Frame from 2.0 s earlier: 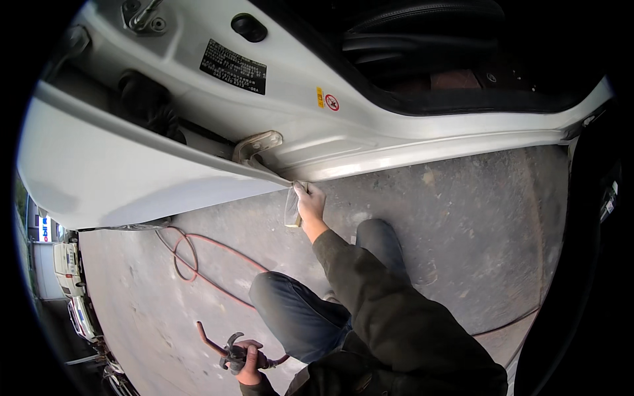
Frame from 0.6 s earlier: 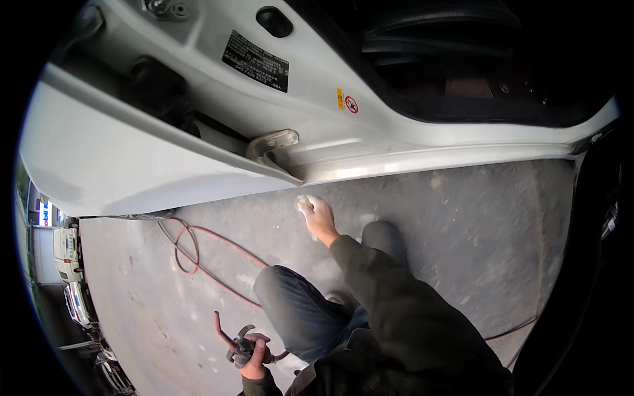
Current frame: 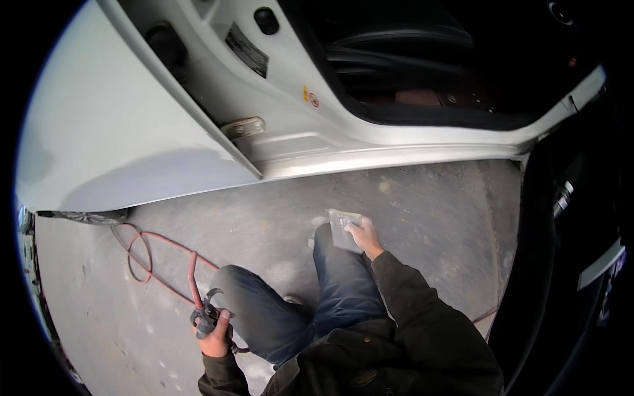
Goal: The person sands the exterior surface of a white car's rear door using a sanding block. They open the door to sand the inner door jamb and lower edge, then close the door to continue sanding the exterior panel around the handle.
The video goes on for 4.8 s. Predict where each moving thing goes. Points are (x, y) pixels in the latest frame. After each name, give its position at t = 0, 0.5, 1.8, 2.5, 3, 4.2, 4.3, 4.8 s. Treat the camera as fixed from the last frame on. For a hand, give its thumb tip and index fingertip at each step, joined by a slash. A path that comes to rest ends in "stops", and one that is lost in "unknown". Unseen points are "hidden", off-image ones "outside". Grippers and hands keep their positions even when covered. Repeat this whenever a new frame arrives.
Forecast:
gray sanding sponge with yellow edge: (345, 230) (349, 229) (284, 188) (279, 190) (273, 191) (290, 186) (308, 183) (282, 184)
air blow gun with red nozzle and hose: (206, 317) (207, 307) (219, 320) stops
left hand: (225, 311)/(225, 316) (222, 309)/(221, 307) (238, 321)/(239, 326) (244, 316)/(244, 321) (244, 323)/(238, 320) (242, 318)/(240, 320) stops
right hand: (346, 227)/(345, 217) (349, 221)/(347, 204) (281, 203)/(269, 187) (279, 202)/(265, 185) (280, 211)/(263, 177) (296, 200)/(277, 178) (310, 198)/(290, 178) (286, 199)/(277, 194)

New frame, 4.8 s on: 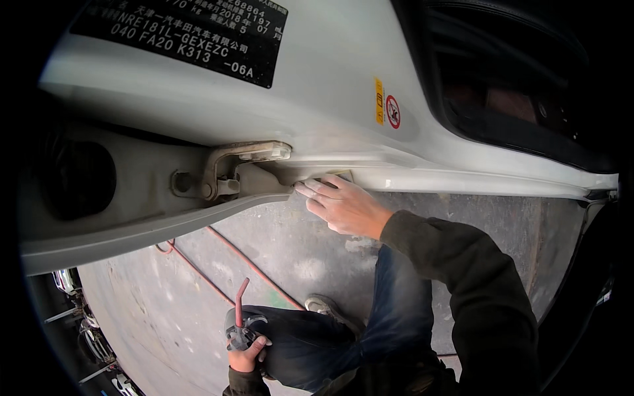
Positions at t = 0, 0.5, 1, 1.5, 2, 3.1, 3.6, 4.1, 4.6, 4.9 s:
gray sanding sponge with yellow edge: (325, 188) (320, 192) (318, 192) (323, 191) (326, 188) (336, 186) (337, 187) (431, 205) (406, 200) (371, 198)
right hand: (328, 208)/(316, 201) (327, 211)/(315, 200) (326, 214)/(307, 193) (325, 215)/(308, 191) (328, 213)/(309, 196) (332, 206)/(320, 194) (336, 209)/(318, 189) (427, 223)/(411, 194) (407, 209)/(387, 191) (368, 223)/(352, 192)

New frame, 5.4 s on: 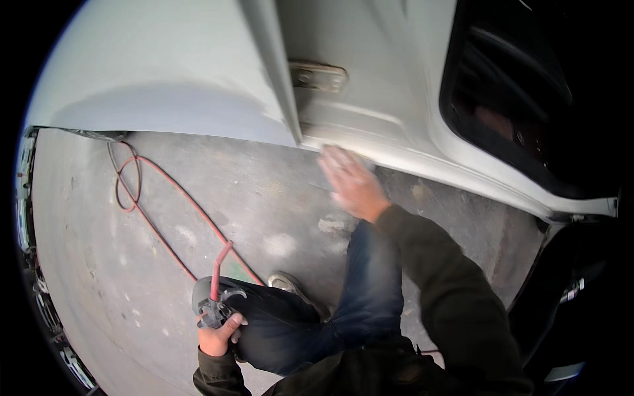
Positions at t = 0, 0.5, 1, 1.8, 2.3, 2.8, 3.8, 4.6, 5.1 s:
gray sanding sponge with yellow edge: (344, 168) (417, 186) (410, 184) (440, 188) (401, 172) (451, 195) (350, 166) (460, 204) (507, 217)
air blow gun with red nozzle and hose: (215, 310) (218, 298) (240, 263) (342, 260) (350, 252) (262, 271) (255, 293) (341, 267) (326, 263)
left hand: (237, 314)/(232, 310) (241, 310)/(235, 302) (265, 283)/(258, 277) (358, 274)/(344, 275) (366, 264)/(350, 266) (293, 274)/(275, 271) (278, 305)/(270, 301) (354, 275)/(347, 270) (340, 273)/(336, 269)
right hand: (336, 193)/(325, 158) (416, 205)/(410, 173) (408, 194)/(400, 173) (438, 193)/(435, 176) (395, 185)/(396, 162) (443, 202)/(446, 180) (341, 189)/(334, 169) (456, 208)/(465, 193) (503, 224)/(514, 211)

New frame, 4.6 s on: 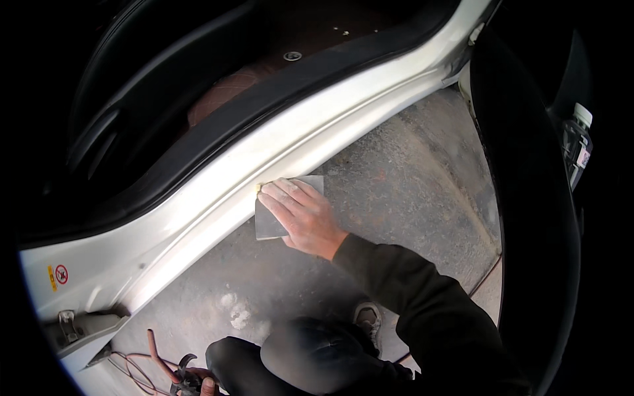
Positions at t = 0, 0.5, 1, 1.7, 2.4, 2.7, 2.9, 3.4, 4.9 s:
gray sanding sponge with yellow edge: (287, 206) (397, 135) (369, 155) (393, 137) (362, 146) (404, 127) (386, 128) (438, 93) (450, 88)
air blow gun with red nozzle and hose: (186, 380) (171, 383) (174, 373) (170, 362) (176, 356) (173, 360) (172, 356) hidden (176, 352)
left hand: (209, 379)/(205, 376) (198, 382)/(190, 381) (200, 372)/(192, 367) (196, 373)/(188, 368) (198, 370)/(196, 370) (198, 369)/(197, 370) (197, 369)/(197, 371) (195, 365)/(197, 368) (204, 367)/(195, 361)
right hand: (293, 213)/(273, 193) (402, 148)/(396, 119) (358, 162)/(352, 138) (395, 117)/(393, 120) (366, 126)/(378, 118) (394, 129)/(402, 105) (379, 132)/(387, 110) (435, 95)/(438, 81) (445, 87)/(444, 78)

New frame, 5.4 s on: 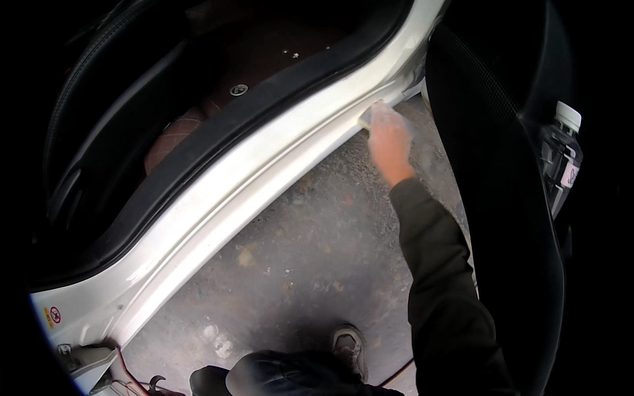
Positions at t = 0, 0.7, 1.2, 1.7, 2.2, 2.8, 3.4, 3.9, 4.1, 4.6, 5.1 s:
gray sanding sponge with yellow edge: (382, 121) (408, 106) (276, 214) (305, 196) (172, 304) (178, 308) (149, 328) (152, 327) (150, 322) (180, 302) (149, 329)
air blow gun with red nozzle and hose: (156, 387) (149, 388) outside outside outside outside outside outside outside outside outside
right hand: (377, 121)/(379, 109) (397, 103)/(398, 102) (259, 229)/(256, 203) (303, 205)/(282, 192) (181, 319)/(156, 314) (192, 328)/(163, 317) (160, 337)/(137, 331) (164, 338)/(143, 332) (158, 337)/(140, 330) (186, 307)/(167, 305) (155, 334)/(142, 335)

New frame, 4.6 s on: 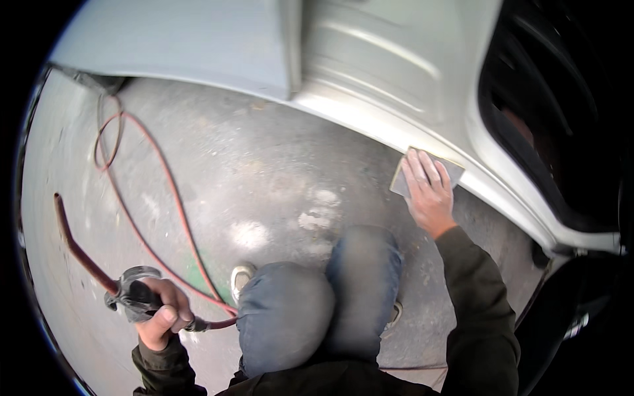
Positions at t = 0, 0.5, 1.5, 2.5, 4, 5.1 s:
gray sanding sponge with yellow edge: (425, 178) (314, 132) (313, 136) (483, 220) (524, 240) (545, 247)
air blow gun with red nozzle and hose: (137, 296) (136, 310) (129, 303) (164, 327) (311, 240) (406, 268)
left hand: (168, 312)/(168, 306) (163, 320)/(161, 314) (151, 314)/(153, 307) (202, 333)/(185, 319) (309, 282)/(308, 272) (409, 285)/(398, 278)
right hand: (412, 184)/(405, 159) (305, 143)/(287, 123) (310, 146)/(290, 124) (461, 216)/(485, 202) (517, 239)/(531, 233) (541, 246)/(548, 244)

